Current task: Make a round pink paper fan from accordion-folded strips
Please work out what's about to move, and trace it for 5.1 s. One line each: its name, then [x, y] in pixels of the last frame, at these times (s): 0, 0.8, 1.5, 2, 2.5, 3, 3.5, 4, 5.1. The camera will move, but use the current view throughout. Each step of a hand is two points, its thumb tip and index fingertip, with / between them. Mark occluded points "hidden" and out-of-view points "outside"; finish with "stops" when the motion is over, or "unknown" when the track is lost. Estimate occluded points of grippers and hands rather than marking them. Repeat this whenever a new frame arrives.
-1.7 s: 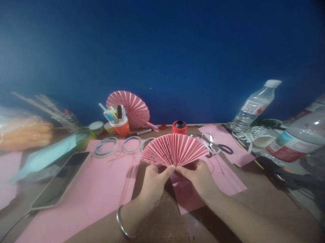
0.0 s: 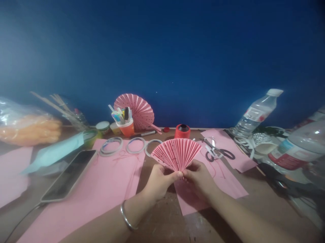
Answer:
pink pleated paper fan with dots: [177, 154] [187, 187] [200, 171] [191, 165] [192, 165] [183, 164] [195, 172] [188, 162] [178, 153]
left hand: [184, 172]/[186, 169] [193, 226]/[196, 210] [179, 171]/[182, 176] [177, 176]/[180, 172] [175, 175]/[176, 169] [174, 171]/[174, 166] [180, 177]/[181, 180] [176, 170]/[174, 167] [173, 162]/[168, 160]
right hand: [181, 171]/[182, 170] [201, 214]/[175, 188] [185, 180]/[186, 171] [192, 167]/[191, 162] [199, 165]/[195, 158] [195, 163]/[194, 159] [184, 178]/[182, 172] [196, 158]/[194, 158] [192, 153]/[189, 154]

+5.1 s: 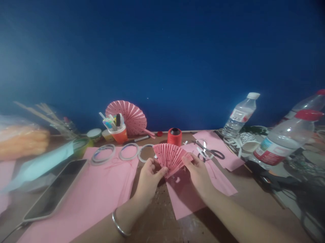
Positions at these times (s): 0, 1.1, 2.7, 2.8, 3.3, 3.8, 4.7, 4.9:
pink pleated paper fan with dots: [170, 157] [160, 145] [157, 151] [158, 151] [166, 161] [167, 177] [177, 211] [173, 214]
left hand: [166, 167]/[161, 165] [149, 157]/[138, 152] [129, 144]/[127, 140] [126, 140]/[126, 137] [123, 142]/[125, 135] [122, 146]/[131, 145] [142, 159]/[140, 148] [147, 162]/[151, 158]
right hand: [183, 157]/[181, 158] [187, 154]/[185, 151] [193, 163]/[188, 157] [198, 160]/[193, 151] [207, 151]/[202, 145] [210, 152]/[203, 147] [210, 166]/[210, 144] [203, 167]/[194, 154]

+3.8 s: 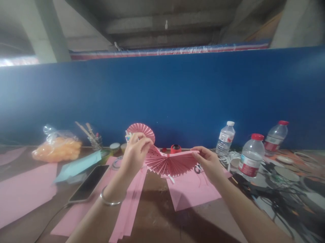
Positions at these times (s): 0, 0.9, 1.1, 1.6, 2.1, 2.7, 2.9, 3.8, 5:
pink pleated paper fan with dots: [170, 163] [175, 178] [173, 184] [177, 210] [178, 216] [179, 212] [179, 213] [180, 219] [178, 231]
left hand: [151, 144]/[154, 144] [159, 151]/[157, 146] [160, 156]/[162, 154] [173, 171]/[173, 172] [175, 174]/[174, 176] [174, 172]/[174, 174] [175, 174]/[174, 175] [177, 176]/[176, 178] [175, 182]/[176, 176]
right hand: [193, 152]/[191, 151] [191, 157]/[193, 147] [189, 159]/[186, 154] [182, 174]/[178, 168] [180, 178]/[176, 170] [182, 176]/[177, 169] [183, 175]/[178, 171] [184, 178]/[178, 175] [185, 185]/[182, 189]

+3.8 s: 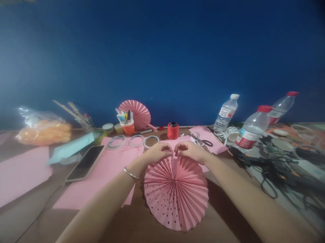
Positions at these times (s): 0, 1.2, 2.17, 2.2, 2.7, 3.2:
pink pleated paper fan with dots: [176, 190] [174, 199] [168, 163] stops
left hand: [173, 153]/[172, 155] [171, 158]/[172, 153] stops
right hand: [180, 154]/[174, 152] [180, 161]/[178, 164] [180, 157]/[180, 158] [180, 157]/[180, 158] [183, 158]/[181, 158] [178, 159]/[177, 158]

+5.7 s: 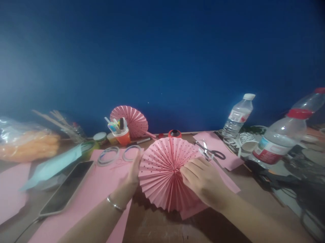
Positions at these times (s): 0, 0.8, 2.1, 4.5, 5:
pink pleated paper fan with dots: [172, 172] [172, 191] [175, 195] [187, 159] [176, 181]
thin roll of double-sided tape: [150, 154] [150, 154] [150, 154] [141, 173] [139, 187]
long white tape backing strip: hidden hidden hidden [172, 156] [161, 176]
right hand: [186, 172]/[186, 177] [182, 178]/[183, 184] [184, 183]/[182, 186] [200, 158]/[199, 162] [199, 151]/[198, 148]

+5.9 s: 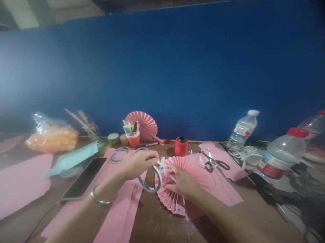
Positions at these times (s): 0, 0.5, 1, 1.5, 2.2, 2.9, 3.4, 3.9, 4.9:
pink pleated paper fan with dots: [182, 184] [183, 192] stops
thin roll of double-sided tape: [150, 178] [150, 195] [149, 179] [153, 177] [164, 182] [184, 177] [176, 177] [178, 178] [179, 172]
long white tape backing strip: [163, 166] [166, 178] [200, 144] [240, 177] stops
left hand: [156, 160]/[157, 166] [162, 172]/[163, 178] [159, 163]/[158, 168] [156, 170]/[164, 161] [159, 172]/[171, 163] [147, 151]/[152, 147] [171, 173]/[172, 176] [173, 173]/[173, 173] [165, 170]/[167, 171]
right hand: [167, 187]/[165, 166] [169, 177]/[165, 170] [220, 136]/[217, 135] [226, 147]/[221, 135] [174, 168]/[171, 180] [184, 163]/[189, 171] [181, 175]/[187, 179] [187, 162]/[184, 178] [194, 159]/[186, 162]

